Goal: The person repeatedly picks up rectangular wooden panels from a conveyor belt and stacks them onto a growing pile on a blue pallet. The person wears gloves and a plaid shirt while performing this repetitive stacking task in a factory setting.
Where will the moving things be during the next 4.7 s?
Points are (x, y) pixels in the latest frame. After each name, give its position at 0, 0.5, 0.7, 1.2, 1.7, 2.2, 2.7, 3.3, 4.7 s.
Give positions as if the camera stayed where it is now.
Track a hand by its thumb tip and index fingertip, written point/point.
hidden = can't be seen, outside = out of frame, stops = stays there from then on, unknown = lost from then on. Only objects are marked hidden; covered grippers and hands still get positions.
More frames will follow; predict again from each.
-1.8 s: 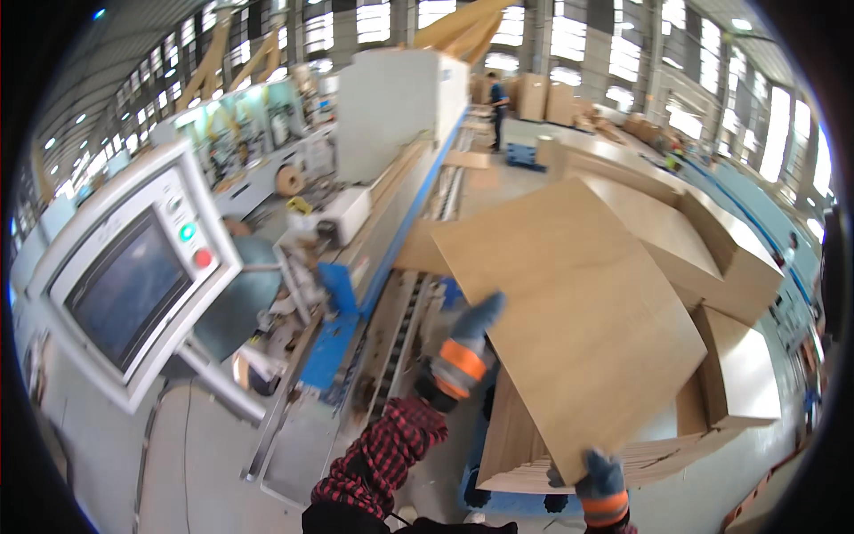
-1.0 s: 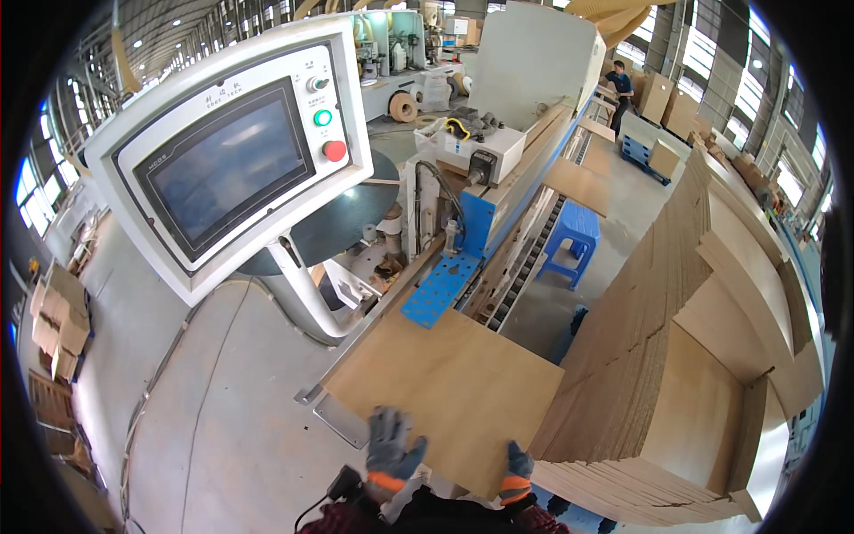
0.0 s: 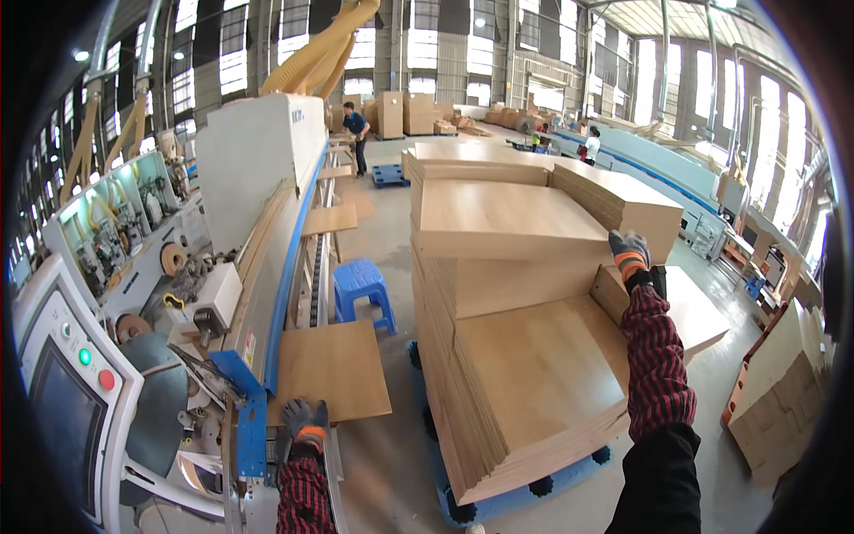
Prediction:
light wooden panel: (330, 371) (325, 312) (325, 312) (325, 312) (325, 312) (325, 312) (325, 312) (325, 312) hidden
light wooden panel: (507, 210) (486, 219) (467, 224) (456, 373) (350, 502) (338, 442) (327, 382) (334, 229) (334, 229)
light wooden panel: hidden hidden hidden (503, 220) (503, 220) (503, 220) (507, 215) (473, 226) (328, 469)
left hand: (324, 403)/(303, 396) (408, 246)/(403, 250) (415, 230)/(416, 241) (388, 462)/(392, 437) outside (331, 488)/(305, 476) (318, 418)/(297, 408) (404, 250)/(418, 255) (336, 522)/(320, 514)
right hand: (612, 234)/(621, 235) (591, 247)/(590, 257) (578, 257)/(566, 257) (562, 445)/(547, 438) (426, 510)/(424, 509) (393, 454)/(399, 448) (604, 237)/(617, 243) (556, 259)/(546, 258) (409, 489)/(410, 481)

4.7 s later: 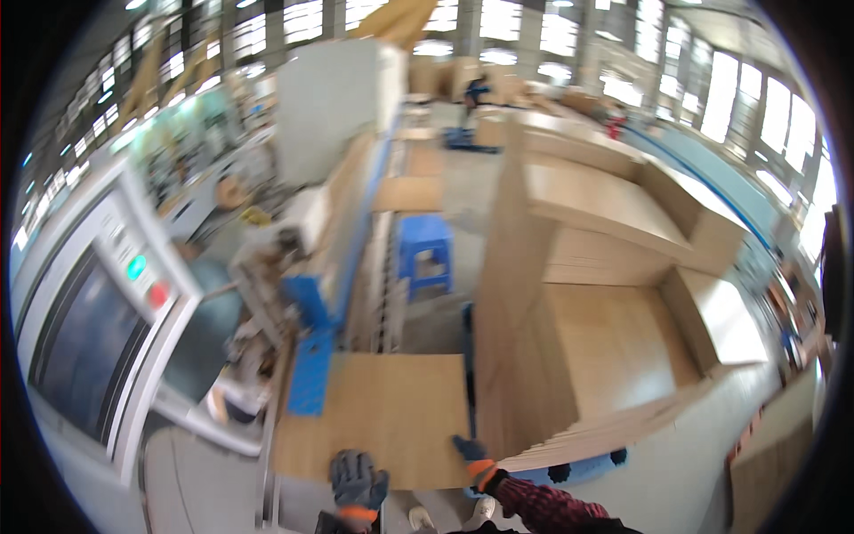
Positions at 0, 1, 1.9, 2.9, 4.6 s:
light wooden panel: (380, 417) (417, 139) stops
light wooden panel: (694, 194) (682, 190) (683, 194) (606, 198) (394, 355)
left hand: (382, 473)/(366, 463) (370, 220)/(377, 212) (671, 209)/(671, 192) (551, 187)/(547, 190) (400, 428)/(381, 411)
right hand: (454, 448)/(455, 440) (749, 229)/(755, 242) (741, 234)/(740, 240) (694, 261)/(687, 255) (453, 412)/(451, 398)

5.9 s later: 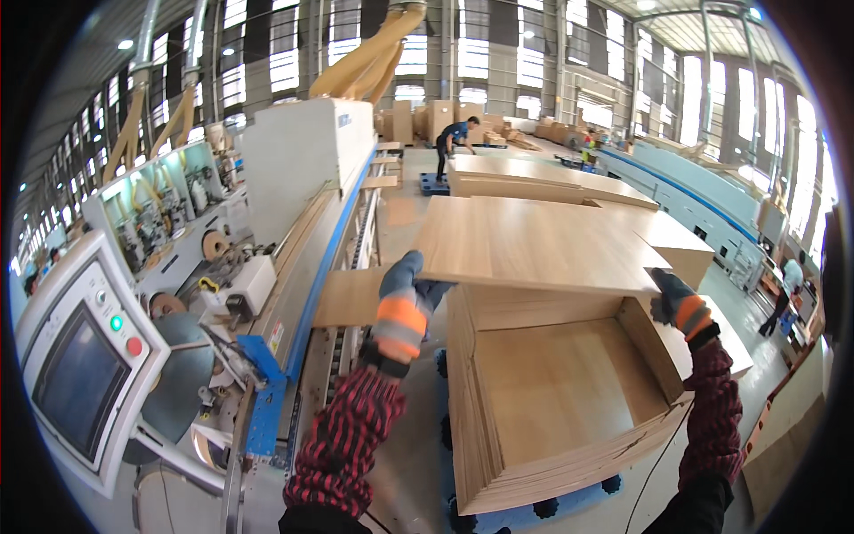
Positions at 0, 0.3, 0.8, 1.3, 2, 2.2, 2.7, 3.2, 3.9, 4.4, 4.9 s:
light wooden panel: (540, 243) (450, 326) (367, 478) (336, 447) (355, 359) (357, 343) (371, 205) stops
light wooden panel: hidden hidden (558, 233) (558, 233) (558, 233) (559, 239) (561, 234) (507, 295) (357, 478) (321, 451) (345, 388)
left hand: (417, 254)/(428, 249) (330, 434)/(354, 410) outside (338, 504)/(317, 493) (340, 399)/(319, 390) (348, 368)/(337, 366) (470, 218)/(470, 229) (376, 351)/(383, 331) (284, 524)/(272, 517) (342, 498)/(323, 486) (338, 432)/(321, 424)
right hand: (658, 270)/(647, 285) (620, 313)/(607, 304) (471, 483)/(470, 471) (408, 465)/(407, 461) (641, 274)/(658, 257) (657, 260)/(670, 267) (651, 262)/(666, 276) (653, 325)/(651, 312) (457, 472)/(457, 468) (410, 455)/(409, 455) (447, 410)/(462, 382)

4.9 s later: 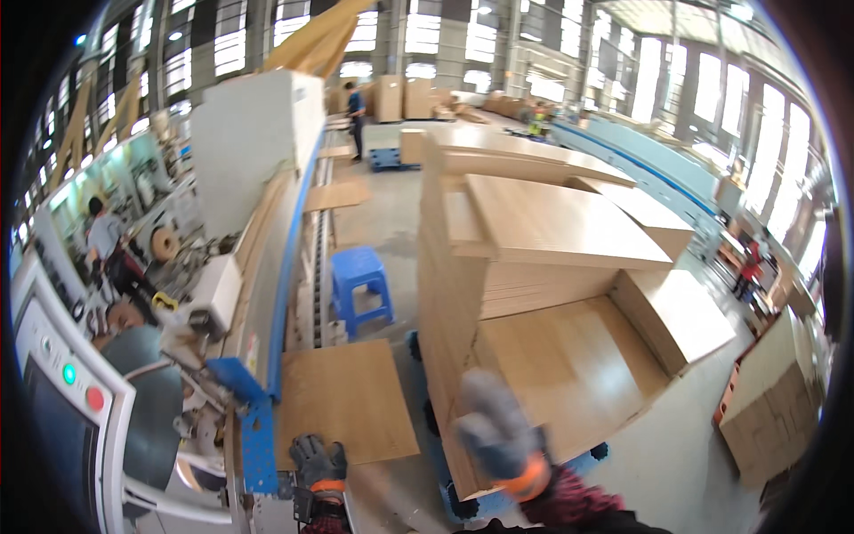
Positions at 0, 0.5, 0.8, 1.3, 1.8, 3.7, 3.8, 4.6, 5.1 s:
light wooden panel: (340, 400) (397, 343) (397, 343) (397, 343) (397, 343) (397, 343) (397, 343) hidden hidden
light wooden panel: (560, 220) (554, 221) (555, 219) (543, 251) (415, 479) (360, 204) stops
light wooden panel: hidden hidden hidden hidden (547, 238) (583, 235) (596, 260) (357, 525) (324, 466)
left hand: (337, 447)/(316, 440) (455, 264)/(450, 270) (492, 211)/(467, 237) (440, 303)/(444, 326) outside (466, 231)/(471, 237) (451, 263)/(460, 260) outside (344, 509)/(320, 501)
right hand: (476, 417)/(488, 385) (648, 242)/(658, 254) (645, 240)/(655, 252) (663, 273)/(660, 275) (550, 477)/(544, 460) (656, 299)/(658, 286) (666, 328)/(662, 322) (462, 491)/(459, 488) (417, 457)/(415, 454)

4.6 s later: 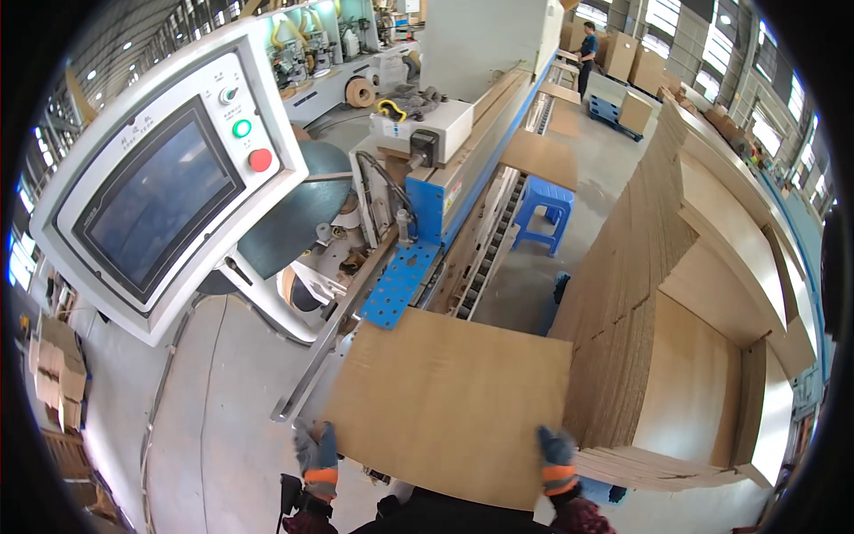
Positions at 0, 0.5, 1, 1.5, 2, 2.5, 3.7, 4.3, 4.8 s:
light wooden panel: (447, 400) (457, 339) (496, 278) (578, 111) stops
light wooden panel: (731, 234) (731, 234) (731, 234) (736, 231) (706, 274) (492, 404) (553, 260) (546, 183) (546, 183)
light wooden panel: hidden hidden hidden hidden hidden (730, 237) (730, 237) (729, 273) (662, 372)
left hand: (338, 429)/(324, 421) (434, 381)/(419, 361) (479, 299)/(465, 286) (671, 177)/(660, 191) (628, 296)/(633, 286) (361, 445)/(372, 438) (544, 270)/(538, 269) (671, 249)/(668, 228) (594, 389)/(594, 382)
right hand: (539, 431)/(538, 426) (520, 377)/(520, 374) (734, 383)/(737, 373) (778, 322)/(775, 331) (760, 379)/(770, 353) (596, 460)/(595, 450) (777, 345)/(784, 352) (765, 398)/(771, 380) (709, 484)/(716, 467)

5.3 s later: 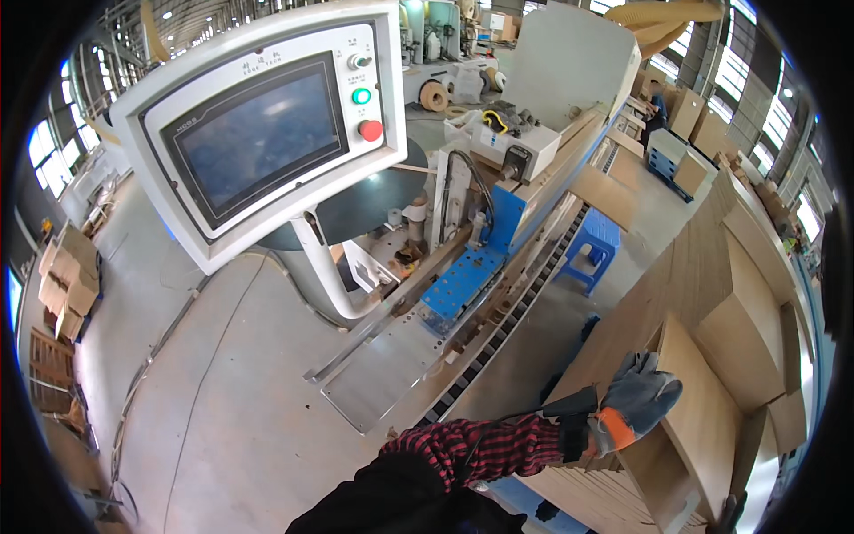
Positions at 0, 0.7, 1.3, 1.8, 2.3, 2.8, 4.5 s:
light wooden panel: (701, 407) (527, 380) (465, 350) (600, 246) stops
light wooden panel: hidden (675, 412) (675, 412) (677, 405) (613, 417) (515, 405) (568, 311)
left hand: (672, 388)/(663, 393) (402, 399)/(404, 397) (426, 408)/(426, 391) (580, 393)/(586, 382) (513, 400)/(523, 394) (395, 404)/(393, 398) (517, 319)/(506, 301)
right hand: (717, 518)/(738, 497) (615, 484)/(626, 462) (500, 458)/(509, 452) (578, 385)/(571, 377) (578, 510)/(576, 488) (573, 483)/(573, 471) (654, 457)/(669, 445)

